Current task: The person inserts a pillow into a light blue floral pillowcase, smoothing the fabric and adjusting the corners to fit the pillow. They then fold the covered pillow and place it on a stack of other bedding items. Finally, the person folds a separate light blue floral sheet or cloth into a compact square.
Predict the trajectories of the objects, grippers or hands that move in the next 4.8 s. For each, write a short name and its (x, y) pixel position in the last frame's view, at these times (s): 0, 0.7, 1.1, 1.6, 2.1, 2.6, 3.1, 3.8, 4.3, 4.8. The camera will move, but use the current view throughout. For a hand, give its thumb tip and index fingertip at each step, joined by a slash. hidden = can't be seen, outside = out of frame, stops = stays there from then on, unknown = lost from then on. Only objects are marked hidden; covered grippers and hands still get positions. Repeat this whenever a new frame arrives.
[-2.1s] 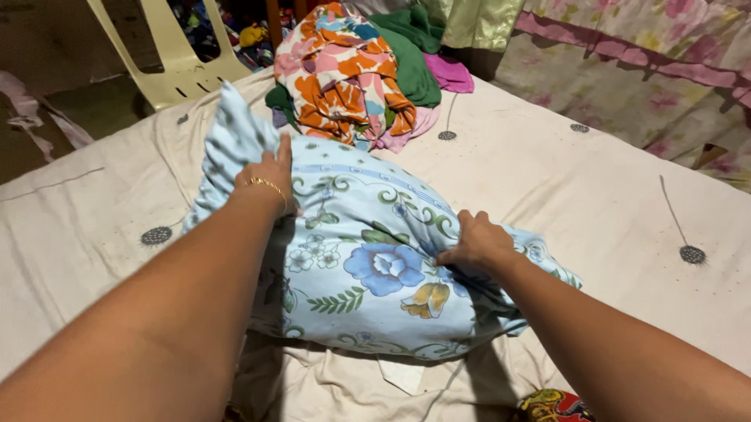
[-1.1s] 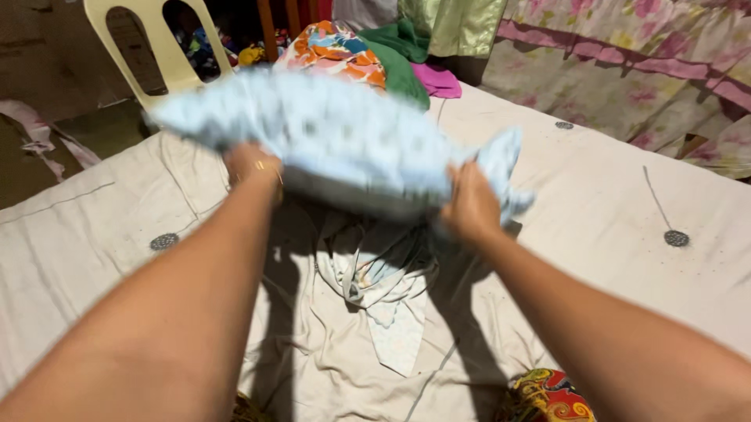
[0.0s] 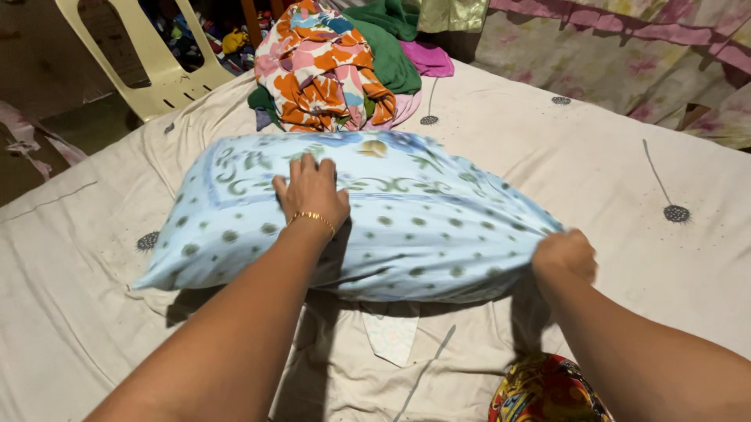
pillow in light blue floral pillowcase: (358, 217) (340, 233) (320, 240) (336, 240) (337, 242) (349, 241) (332, 197) (367, 216) (353, 211) (363, 219)
left hand: (347, 194)/(332, 171) (330, 212)/(315, 207) (365, 215)/(354, 186) (374, 231)/(354, 209) (364, 227)/(351, 188) (270, 208)/(209, 197) (236, 106)/(227, 118) (275, 205)/(262, 214) (283, 163)/(277, 160) (286, 221)/(279, 217)
right hand: (555, 233)/(556, 239) (419, 246)/(414, 232) (425, 232)/(427, 237) (502, 214)/(510, 229) (493, 235)/(516, 225) (417, 251)/(460, 206) (473, 156)/(493, 138) (340, 223)/(354, 173) (346, 212)/(369, 174) (350, 178)/(364, 165)

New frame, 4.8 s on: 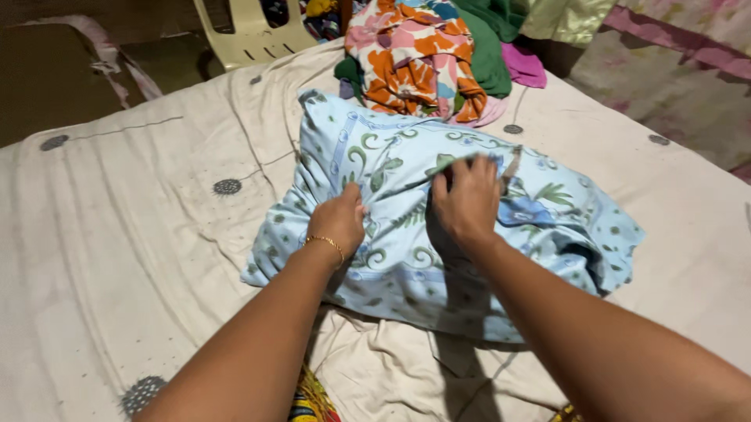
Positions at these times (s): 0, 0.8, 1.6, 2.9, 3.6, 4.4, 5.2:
pillow in light blue floral pillowcase: (440, 223) (463, 229) (444, 226) (433, 214) (443, 213) (431, 213) (372, 147)
left hand: (362, 207)/(356, 201) (346, 142)/(335, 135) (381, 215)/(353, 161) (378, 187)/(336, 151) (467, 233)/(449, 181) (389, 209)/(334, 145) (311, 80)/(291, 76)
right hand: (437, 179)/(452, 169) (404, 175)/(425, 168) (395, 195)/(399, 158) (540, 251)/(575, 250) (627, 308)/(635, 313) (468, 244)/(536, 206) (463, 94)/(489, 84)

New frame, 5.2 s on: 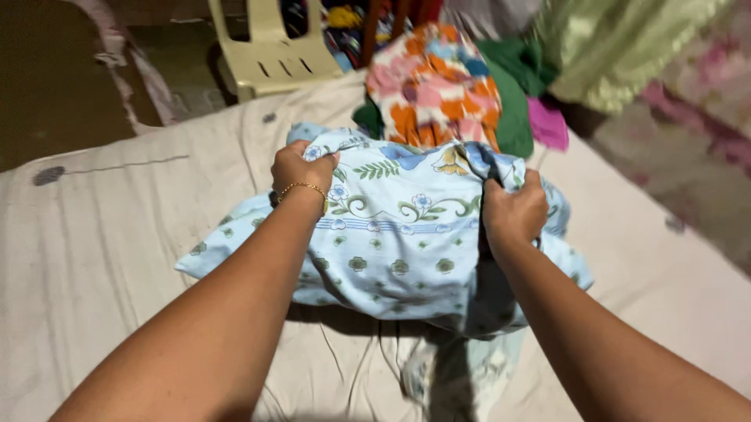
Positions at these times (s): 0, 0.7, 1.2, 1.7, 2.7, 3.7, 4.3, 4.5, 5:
pillow in light blue floral pillowcase: (393, 229) (395, 123) (558, 144) outside hidden hidden hidden hidden hidden
left hand: (339, 157)/(319, 148) (376, 73)/(364, 67) (552, 104)/(536, 94) outside unknown
right hand: (494, 185)/(521, 177) (527, 136)/(560, 135) (741, 256)/outside outside unknown

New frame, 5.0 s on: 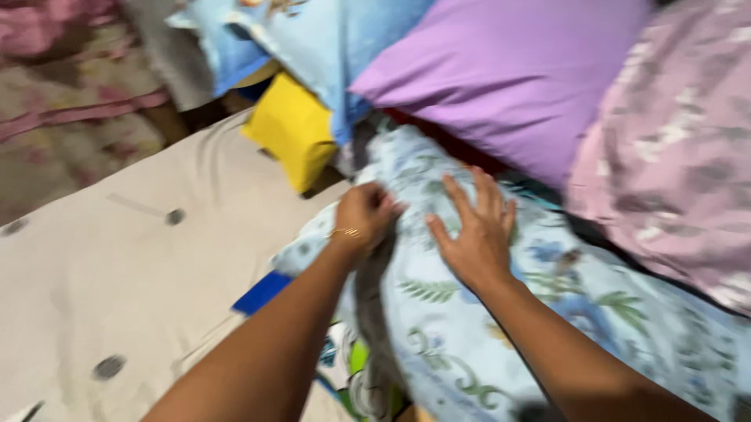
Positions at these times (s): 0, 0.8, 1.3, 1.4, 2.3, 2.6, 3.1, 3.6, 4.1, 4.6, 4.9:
pillow in light blue floral pillowcase: (522, 299) (510, 267) (471, 263) (480, 268) (314, 317) stops
left hand: (399, 206)/(386, 211) (352, 243)/(339, 217) (277, 274)/(262, 248) (256, 283)/(240, 258) outside outside outside outside outside outside outside
right hand: (431, 223)/(448, 178) (446, 210)/(468, 178) (386, 216)/(403, 176) (376, 229)/(393, 185) (175, 362)/(178, 298) outside/(101, 370) outside/(175, 385) outside outside outside outside

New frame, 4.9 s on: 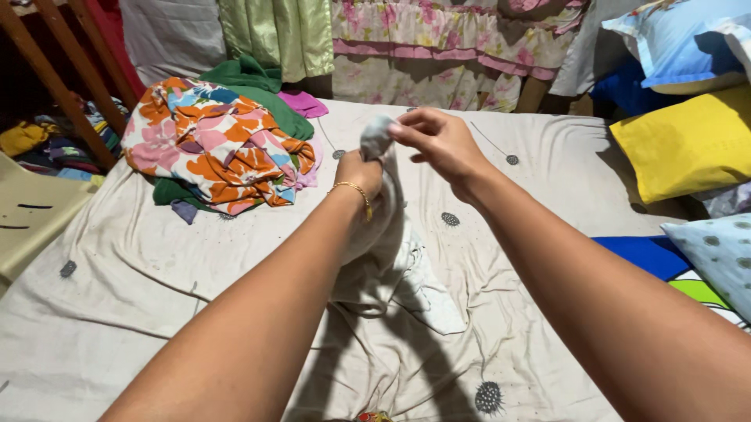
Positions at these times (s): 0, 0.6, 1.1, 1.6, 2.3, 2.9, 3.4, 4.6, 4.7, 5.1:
pale blue floral cloth: (381, 229) (358, 204) (368, 203) (382, 190) (408, 228) (395, 216) (400, 239) (409, 200) (412, 194) (400, 221)
left hand: (381, 157)/(383, 162) (347, 75)/(358, 71) (346, 144)/(319, 140) (355, 143)/(360, 146) (420, 188)/(408, 195) (344, 152)/(343, 155) (321, 183)/(305, 182) (397, 115)/(402, 121) (399, 103)/(408, 106) (320, 110)/(328, 111)
right hand: (398, 136)/(398, 131) (386, 213)/(385, 176) (415, 154)/(406, 170) (417, 143)/(414, 127) (425, 127)/(413, 130) (464, 137)/(451, 135) (467, 177)/(468, 175) (461, 217)/(445, 202) (450, 236)/(442, 215) (479, 163)/(466, 181)

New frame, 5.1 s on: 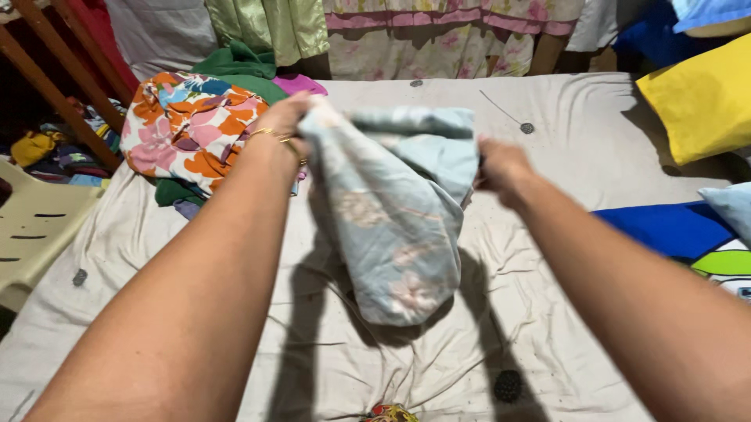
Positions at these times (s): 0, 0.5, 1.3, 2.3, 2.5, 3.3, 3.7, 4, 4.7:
pale blue floral cloth: (397, 205) (366, 240) (356, 260) (367, 148) (373, 169) (372, 122) (380, 135) (377, 200) (379, 123)
left hand: (310, 93)/(319, 94) (283, 153)/(278, 159) (240, 199)/(238, 202) (247, 79)/(254, 78) (247, 97)/(253, 98) (213, 48)/(217, 48) (227, 100)/(226, 105) (249, 185)/(236, 197) (220, 67)/(222, 64)
right hand: (480, 137)/(468, 157) (462, 175)/(453, 186) (405, 251)/(403, 256) (498, 81)/(498, 81) (493, 95)/(491, 89) (522, 12)/(517, 16) (538, 83)/(543, 85) (517, 170)/(524, 178) (539, 67)/(540, 66)

